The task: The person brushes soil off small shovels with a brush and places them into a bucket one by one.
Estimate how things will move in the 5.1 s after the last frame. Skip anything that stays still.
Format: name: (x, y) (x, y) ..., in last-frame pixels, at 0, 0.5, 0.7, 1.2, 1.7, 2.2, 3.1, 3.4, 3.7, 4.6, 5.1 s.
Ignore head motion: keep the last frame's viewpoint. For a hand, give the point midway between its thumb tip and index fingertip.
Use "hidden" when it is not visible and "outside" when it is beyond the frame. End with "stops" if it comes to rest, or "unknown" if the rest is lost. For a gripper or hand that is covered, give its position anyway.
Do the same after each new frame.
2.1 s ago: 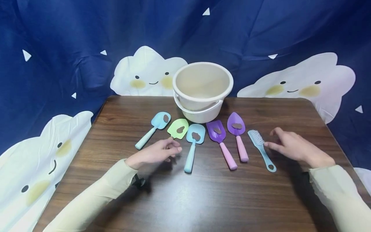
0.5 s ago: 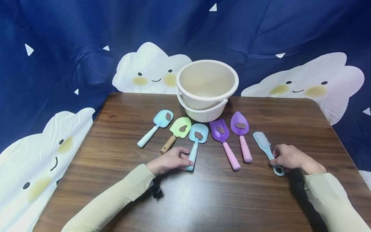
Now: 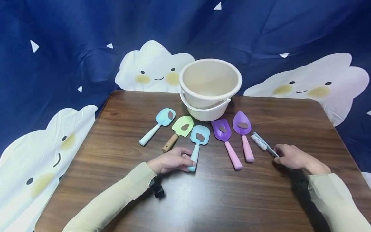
light blue shovel with square blade: (197, 146) (197, 147) (198, 147) (197, 145) (199, 147) (201, 147) (200, 148) (200, 149) (199, 150) (199, 153) (198, 153)
light blue scrub brush: (268, 148) (270, 145) (272, 142) (268, 131) (253, 127) (233, 130) (214, 139) (214, 139) (214, 139) (215, 137) (215, 134)
left hand: (199, 160) (201, 160) (201, 161) (200, 161) (201, 164) (205, 166) (206, 165) (207, 168) (205, 170) (204, 175) (202, 175)
right hand: (278, 158) (282, 153) (285, 150) (281, 140) (264, 135) (244, 134) (224, 143) (223, 142) (222, 141) (224, 137) (224, 134)

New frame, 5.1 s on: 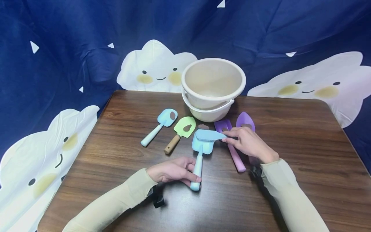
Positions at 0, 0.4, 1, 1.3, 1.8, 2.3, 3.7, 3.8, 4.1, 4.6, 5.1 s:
light blue scrub brush: (218, 136) (219, 134) (219, 131) (214, 140) (214, 141) (214, 137) (213, 141) (214, 141) (215, 139) (221, 128) (213, 141)
left hand: (204, 178) (204, 179) (204, 176) (206, 173) stops
right hand: (227, 136) (227, 134) (227, 136) (225, 143) (222, 144) (223, 138) (222, 145) (222, 144) (224, 141) (230, 131) (222, 144)

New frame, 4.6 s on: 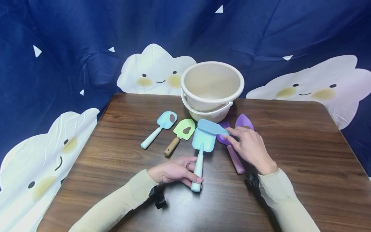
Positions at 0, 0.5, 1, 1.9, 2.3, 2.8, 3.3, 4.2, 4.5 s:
light blue scrub brush: (220, 130) (212, 143) (215, 140) (223, 130) (228, 128) (226, 131) (215, 141) (218, 132) (226, 130)
left hand: (207, 174) (205, 173) (205, 173) (204, 176) (202, 169) (202, 168) (207, 164) (203, 163) (203, 164)
right hand: (229, 133) (222, 146) (224, 142) (234, 133) (239, 132) (236, 136) (224, 144) (227, 137) (235, 133)

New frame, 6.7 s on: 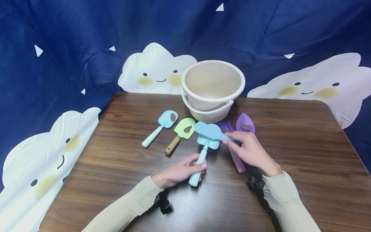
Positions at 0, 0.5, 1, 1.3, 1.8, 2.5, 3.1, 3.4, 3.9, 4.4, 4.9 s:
light blue scrub brush: (219, 134) (216, 142) (224, 133) (229, 130) (222, 135) (219, 139) (224, 133) (212, 148) (217, 139) (227, 131) (218, 147)
left hand: (211, 165) (209, 164) (208, 166) (208, 169) (207, 172) (206, 174) (206, 174) (207, 174) (206, 172) (206, 170) (205, 167)
right hand: (228, 139) (226, 145) (232, 138) (237, 133) (230, 139) (229, 142) (232, 138) (223, 149) (227, 143) (237, 137) (227, 149)

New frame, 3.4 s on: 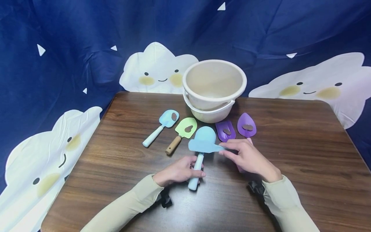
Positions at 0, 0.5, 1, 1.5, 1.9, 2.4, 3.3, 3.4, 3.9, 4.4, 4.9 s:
light blue scrub brush: (213, 148) (218, 139) (228, 131) (219, 146) (223, 142) (230, 131) (215, 142) (217, 140) (227, 131) (218, 144) (225, 136)
left hand: (208, 173) (207, 172) (207, 169) (206, 167) (205, 167) (205, 172) (205, 173) (205, 172) (205, 171) (205, 166) (205, 167)
right hand: (224, 149) (228, 143) (238, 136) (228, 149) (232, 143) (238, 135) (223, 145) (225, 143) (235, 136) (228, 146) (233, 139)

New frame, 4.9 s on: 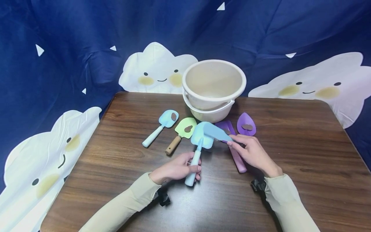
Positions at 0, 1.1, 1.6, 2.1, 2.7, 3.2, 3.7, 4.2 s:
light blue shovel with square blade: (198, 151) (201, 152) (200, 152) (200, 153) (205, 147) (209, 118) (206, 105) (205, 103)
light blue scrub brush: (224, 136) (215, 138) (227, 134) (236, 133) (252, 128) (259, 122) (267, 114) (271, 112)
left hand: (205, 167) (204, 170) (202, 171) (203, 172) (208, 165) (219, 131) (217, 112) (216, 105)
right hand: (233, 139) (225, 143) (236, 139) (244, 139) (260, 133) (267, 129) (274, 122) (277, 120)

